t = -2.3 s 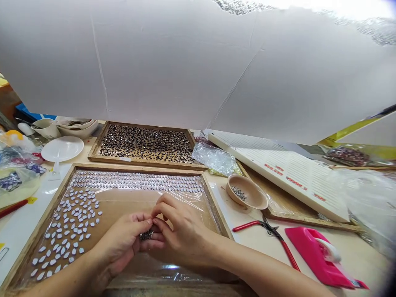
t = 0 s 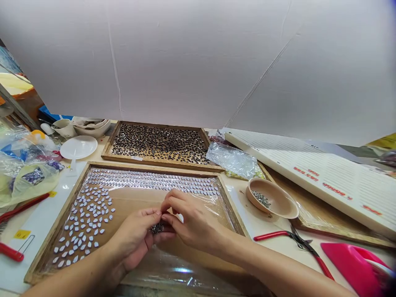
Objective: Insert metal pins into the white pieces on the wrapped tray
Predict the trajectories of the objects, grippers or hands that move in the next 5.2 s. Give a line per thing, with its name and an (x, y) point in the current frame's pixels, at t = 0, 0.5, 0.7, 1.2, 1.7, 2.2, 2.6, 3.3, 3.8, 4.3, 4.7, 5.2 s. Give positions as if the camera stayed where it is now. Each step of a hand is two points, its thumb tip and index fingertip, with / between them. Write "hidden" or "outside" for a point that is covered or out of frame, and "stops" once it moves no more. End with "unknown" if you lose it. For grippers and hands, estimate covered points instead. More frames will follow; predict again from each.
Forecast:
bunch of small metal pins: (157, 228) (157, 231) (157, 232) (160, 234) (159, 234) (159, 234) (159, 235) (159, 229) (160, 229) (161, 233) stops
left hand: (168, 211)/(173, 216) (167, 215)/(174, 221) (170, 217)/(175, 225) (170, 217)/(174, 225) (167, 212)/(174, 226) (167, 212)/(174, 226) (168, 212)/(174, 227) (169, 208)/(176, 218) (167, 209)/(176, 218) (171, 227)/(174, 222) stops
right hand: (167, 213)/(163, 216) (165, 228)/(166, 226) (170, 225)/(170, 227) (197, 190)/(197, 192) (203, 176)/(200, 177) (199, 175)/(196, 178) (198, 176)/(195, 179) (162, 222)/(162, 221) (183, 207)/(180, 210) (199, 180)/(196, 182) (196, 180)/(195, 183) (196, 180)/(195, 184)

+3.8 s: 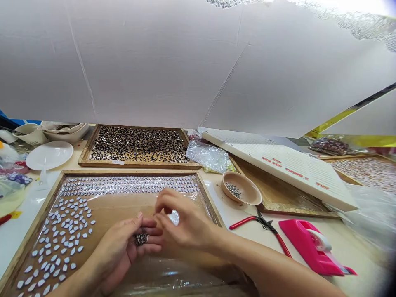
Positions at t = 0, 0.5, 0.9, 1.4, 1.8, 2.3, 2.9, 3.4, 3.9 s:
left hand: (148, 215)/(158, 223) (153, 233)/(157, 227) (153, 234)/(157, 229) (154, 234)/(158, 230) (152, 231)/(156, 228) (151, 227)/(159, 220) (142, 221)/(158, 218) (151, 228)/(160, 223) (153, 231)/(157, 226)
right hand: (164, 211)/(161, 215) (179, 180)/(177, 183) (177, 181)/(176, 184) (177, 180)/(176, 184) (180, 180)/(176, 182) (156, 226)/(152, 228) (155, 225)/(144, 227) (160, 228)/(155, 232) (184, 184)/(182, 187)

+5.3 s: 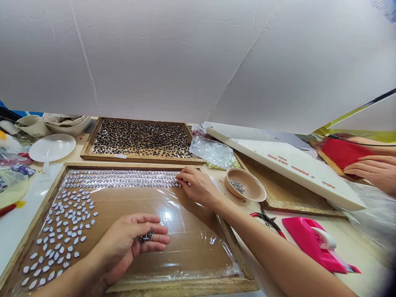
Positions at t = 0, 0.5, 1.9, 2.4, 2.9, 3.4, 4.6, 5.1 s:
left hand: (155, 223)/(160, 220) (150, 213)/(160, 217) (159, 221)/(161, 225) (160, 222)/(162, 228) (160, 218)/(162, 224) stops
right hand: (180, 179)/(176, 181) (165, 212)/(157, 214) (156, 220)/(155, 223) (162, 223)/(157, 226) (159, 221)/(153, 222) (161, 219)/(159, 222) (182, 179)/(180, 181) (169, 212)/(163, 211)

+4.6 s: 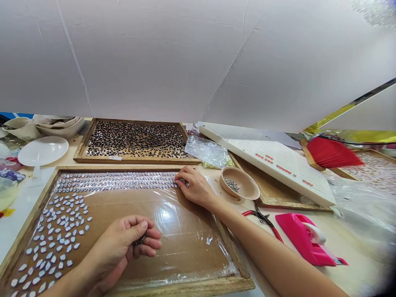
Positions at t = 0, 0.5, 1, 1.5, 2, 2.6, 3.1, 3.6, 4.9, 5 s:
left hand: (151, 220)/(153, 229) (152, 222)/(155, 229) (155, 229)/(157, 235) (152, 235)/(154, 232) (151, 231)/(154, 230) (150, 231)/(153, 230) (150, 231)/(154, 229) (152, 231)/(152, 227) (165, 253)/(167, 243) (162, 248)/(165, 238)
right hand: (178, 180)/(175, 183) (164, 215)/(158, 214) (156, 228)/(153, 231) (182, 184)/(178, 186) (177, 183)/(173, 185) (176, 183)/(172, 186) (177, 184)/(172, 184) (182, 180)/(177, 180) (161, 244)/(155, 246) (170, 233)/(165, 235)

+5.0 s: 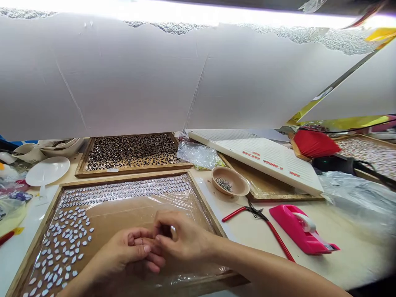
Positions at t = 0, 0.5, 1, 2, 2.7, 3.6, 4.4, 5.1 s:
bunch of small metal pins: hidden (140, 249) (139, 249) (137, 242) (137, 248) (142, 251) (139, 249) (136, 240)
left hand: (155, 246)/(160, 239) (148, 237)/(153, 234) (149, 238)/(152, 236) (134, 218)/(150, 222) (147, 226)/(156, 233) (152, 237)/(155, 236) (149, 235)/(154, 235) (140, 226)/(148, 224)
right hand: (163, 234)/(159, 236) (176, 188)/(174, 192) (174, 189)/(173, 192) (151, 228)/(147, 234) (145, 241)/(147, 233) (178, 179)/(176, 182) (174, 177)/(172, 181) (161, 201)/(156, 204)

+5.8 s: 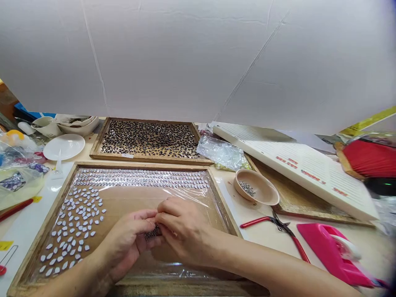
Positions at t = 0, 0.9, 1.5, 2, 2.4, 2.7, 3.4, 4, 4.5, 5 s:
bunch of small metal pins: (153, 232) (154, 240) (153, 239) (154, 239) (152, 234) stops
left hand: (162, 224)/(172, 216) (167, 225)/(164, 230) (164, 228)/(168, 227) (165, 227)/(167, 227) (158, 216)/(165, 220) (151, 208)/(167, 215) (154, 211)/(166, 216) (163, 217)/(163, 225) stops
right hand: (162, 225)/(158, 231) (170, 227)/(165, 230) (192, 175)/(191, 178) (190, 175)/(189, 178) (192, 179)/(186, 177) (168, 219)/(161, 225) (164, 224)/(157, 228) (164, 217)/(161, 220) (178, 206)/(177, 211) (195, 180)/(193, 182)

